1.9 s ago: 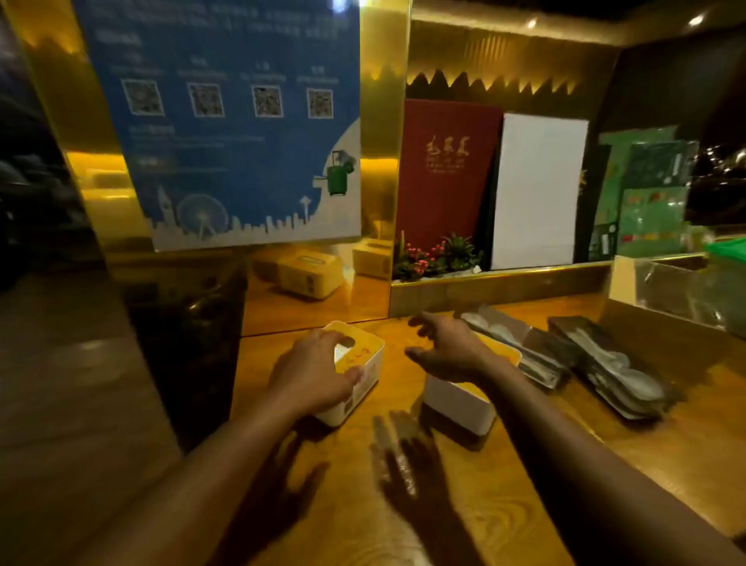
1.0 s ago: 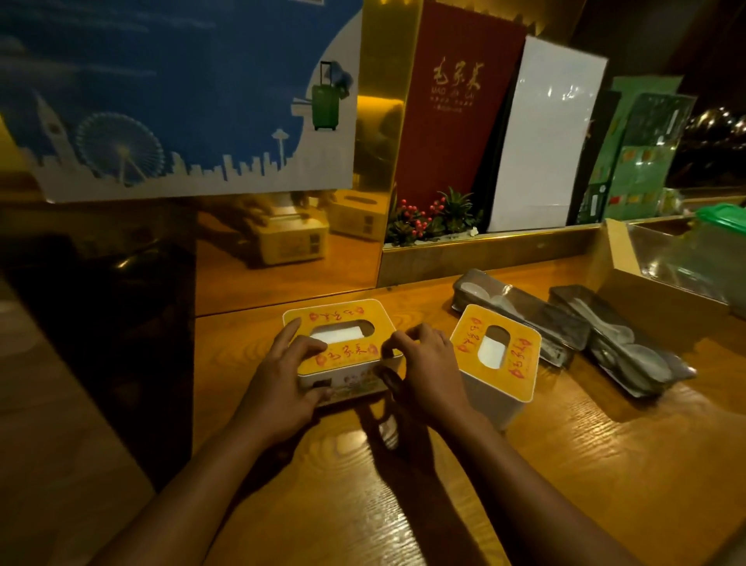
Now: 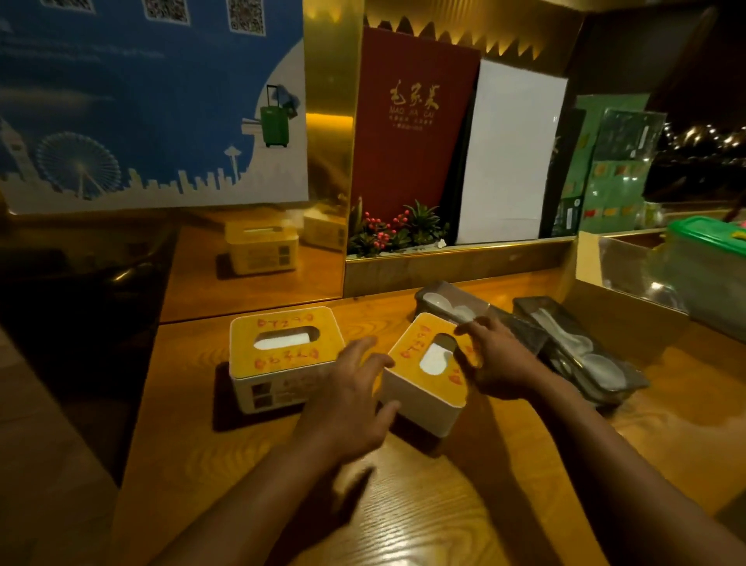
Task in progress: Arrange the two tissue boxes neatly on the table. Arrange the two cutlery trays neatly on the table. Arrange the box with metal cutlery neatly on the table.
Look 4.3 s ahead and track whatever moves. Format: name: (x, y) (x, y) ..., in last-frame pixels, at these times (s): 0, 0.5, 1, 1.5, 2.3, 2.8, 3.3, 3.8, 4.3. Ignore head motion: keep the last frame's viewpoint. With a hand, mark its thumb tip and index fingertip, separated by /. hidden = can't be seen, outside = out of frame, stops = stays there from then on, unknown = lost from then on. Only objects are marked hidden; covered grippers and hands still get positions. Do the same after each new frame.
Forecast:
white tissue box with yellow lid: (429, 371) (422, 358) (407, 362) (381, 361) stops
grey cutlery tray with spoons and small cup: (472, 317) (472, 317) (472, 317) (477, 334) (492, 347) stops
grey cutlery tray with spoons and ladle: (579, 350) (579, 350) (579, 350) (579, 350) (579, 350) (576, 345) (554, 330) stops
left hand: (402, 400)/(396, 353) (442, 386)/(421, 343) (417, 393)/(404, 344) (505, 375)/(494, 338) (525, 387)/(512, 363) (615, 382)/(580, 339) (596, 365)/(576, 331) (643, 352)/(601, 314) (720, 309)/(665, 277)
right hand: (459, 365)/(454, 328) (460, 378)/(460, 338) (464, 378)/(462, 338) (529, 388)/(523, 346) (562, 406)/(540, 383) (620, 401)/(593, 342) (580, 375)/(566, 331) (644, 343)/(628, 301) (670, 279)/(664, 263)

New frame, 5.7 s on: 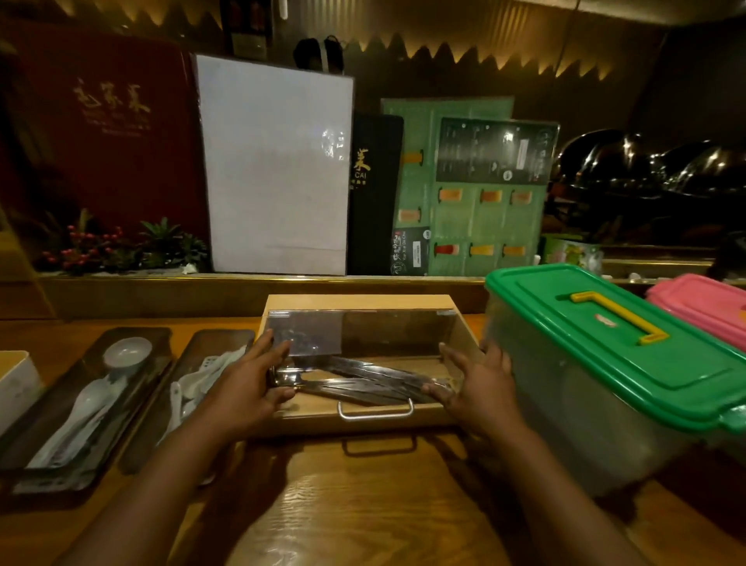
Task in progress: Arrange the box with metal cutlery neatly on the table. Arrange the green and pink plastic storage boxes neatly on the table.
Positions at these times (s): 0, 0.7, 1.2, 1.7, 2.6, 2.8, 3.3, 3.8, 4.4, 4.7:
tan clear-lidded box of metal cutlery: (361, 364) (365, 367) (337, 365) stops
plastic storage box with green lid: (606, 368) (606, 368) (578, 367) (598, 366) (595, 345) (604, 346) stops
plastic storage box with pink lid: (705, 321) (705, 321) (705, 321) (705, 321) (705, 321) (705, 321) outside outside outside (729, 337)
left hand: (291, 391)/(287, 335) (293, 399)/(285, 337) (503, 404)/(482, 330) (720, 404)/(614, 337) (596, 337)/(557, 301) (687, 333)/(663, 291) outside outside outside outside/(743, 309)
right hand: (425, 381)/(444, 341) (463, 394)/(480, 349) (679, 388)/(689, 356) outside/(715, 368) (719, 379)/(705, 335) outside outside outside outside outside

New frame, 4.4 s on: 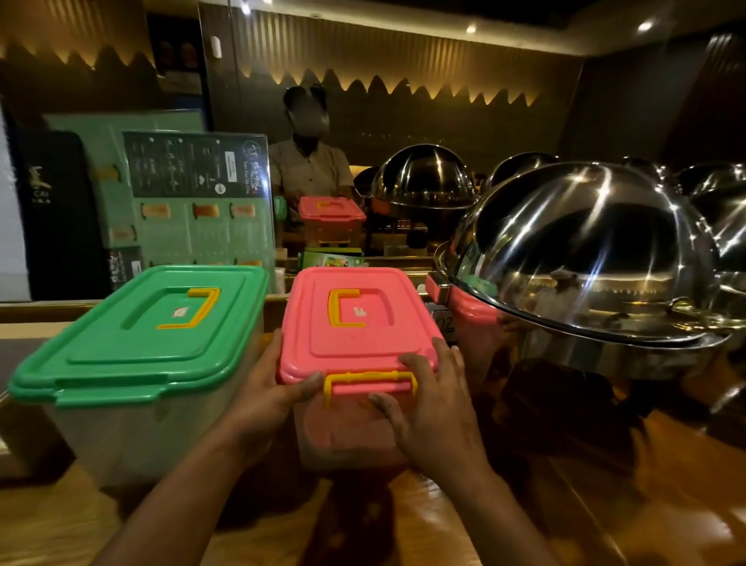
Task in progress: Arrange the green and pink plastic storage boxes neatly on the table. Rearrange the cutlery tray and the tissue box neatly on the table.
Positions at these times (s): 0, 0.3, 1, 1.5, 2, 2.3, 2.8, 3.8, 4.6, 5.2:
plastic storage box with green lid: (149, 365) (149, 365) (149, 365) (149, 365) (166, 363) (176, 362) (213, 356) (233, 353) (261, 349) (261, 349)
plastic storage box with pink lid: (356, 356) (362, 347) (367, 342) (372, 339) stops
left hand: (333, 381)/(311, 328) (342, 359)/(316, 315) (348, 354)/(321, 310) (326, 373)/(315, 317) (72, 406)/(80, 324) (88, 404)/(86, 328) (135, 390)/(128, 322) (152, 388)/(142, 326) outside outside
right hand: (374, 394)/(400, 357) (379, 375)/(404, 344) (388, 367)/(409, 338) (373, 368)/(398, 335) (156, 401)/(210, 359) (154, 397)/(218, 353) (202, 378)/(259, 338) (222, 377)/(274, 342) outside/(27, 369) outside

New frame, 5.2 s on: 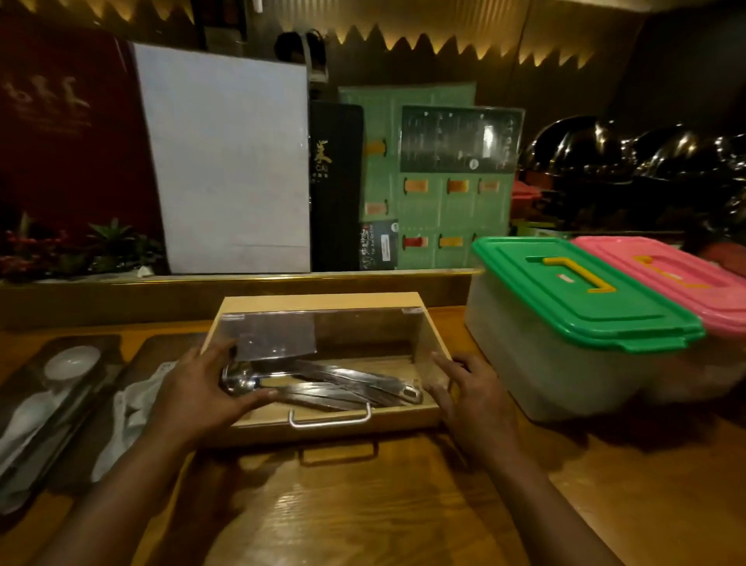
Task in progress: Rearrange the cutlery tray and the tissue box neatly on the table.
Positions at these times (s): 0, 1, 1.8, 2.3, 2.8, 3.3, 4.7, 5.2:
grey cutlery tray with spoons and ladle: (138, 403) (138, 403) (138, 403) (138, 403) (138, 403) (148, 408) (271, 385) (271, 386)
tan clear-lidded box of metal cutlery: (326, 368) (386, 362) (403, 358) (408, 352) (422, 353) stops
left hand: (276, 393)/(239, 336) (353, 384)/(313, 337) (374, 380)/(329, 332) (361, 386)/(327, 325) (189, 396)/(177, 361) (137, 415)/(130, 382) (243, 400)/(240, 360) (240, 395)/(235, 356)
right hand: (429, 382)/(435, 351) (497, 372)/(503, 348) (517, 379)/(520, 344) (514, 377)/(519, 345) (273, 421)/(276, 406) (116, 498)/(160, 421) (262, 443)/(281, 397) (260, 447)/(284, 397)

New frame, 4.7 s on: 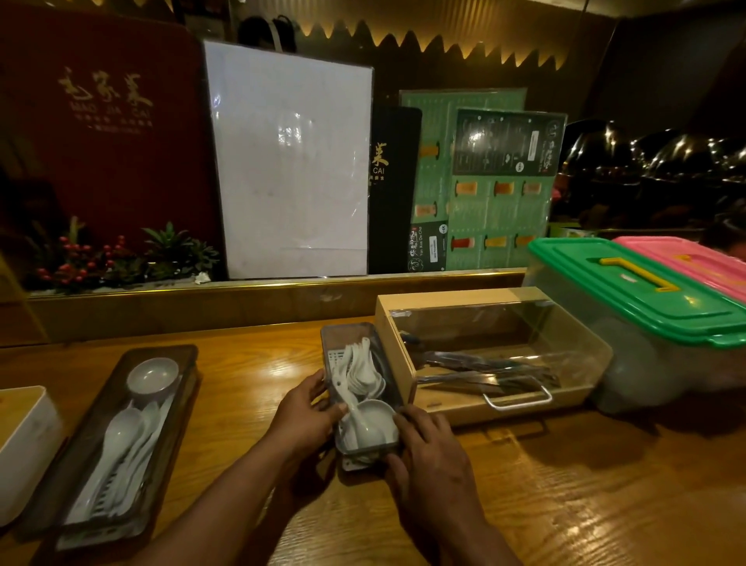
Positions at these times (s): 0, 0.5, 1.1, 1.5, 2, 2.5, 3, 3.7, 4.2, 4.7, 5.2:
grey cutlery tray with spoons and small cup: (120, 443) (120, 443) (120, 443) (137, 434) (216, 432) (281, 410) (293, 403) stops
left hand: (343, 408)/(328, 367) (342, 402)/(324, 363) (190, 420)/(188, 386) (101, 465)/(95, 409) (182, 474)/(169, 401) (262, 446)/(241, 382) (273, 437)/(252, 377) (271, 434)/(255, 374) (256, 424)/(235, 376) (28, 420)/(39, 376) outside
right hand: (382, 450)/(390, 402) (382, 454)/(394, 402) (222, 509)/(247, 442) (60, 556)/(122, 462) (203, 521)/(230, 449) (278, 483)/(304, 423) (290, 480)/(315, 423) (289, 483)/(314, 424) (267, 475)/(309, 409) (22, 506)/(77, 424) outside/(31, 421)

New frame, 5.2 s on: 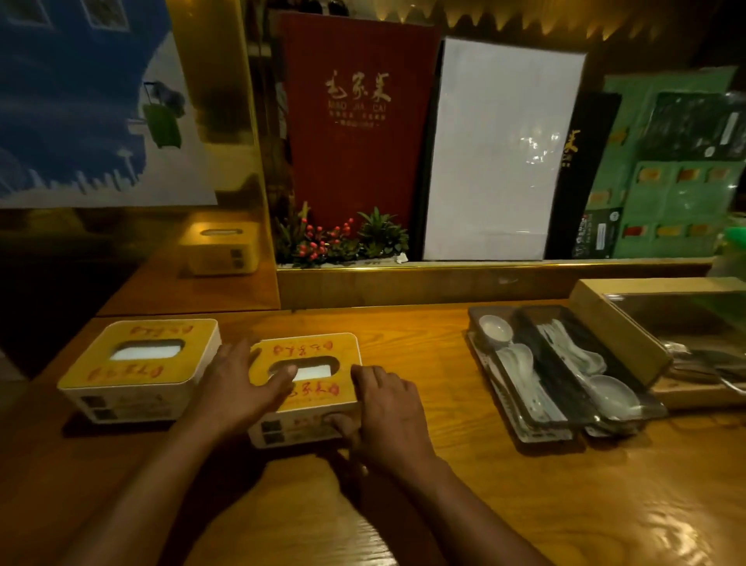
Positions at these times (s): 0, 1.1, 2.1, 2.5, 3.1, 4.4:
white tissue box with yellow lid: (142, 368) (142, 368) (142, 368) (142, 368) (232, 358) (343, 333)
white tissue box with yellow lid: (304, 386) (431, 331) (438, 331) stops
left hand: (295, 368)/(262, 333) (416, 347)/(399, 303) (376, 364)/(364, 310) (184, 342)/(185, 311) (198, 386)/(188, 328) (328, 352)/(310, 303)
right hand: (328, 414)/(353, 368) (460, 346)/(481, 312) (417, 346)/(426, 317) (194, 396)/(209, 345) (250, 381)/(267, 342) (373, 355)/(389, 334)

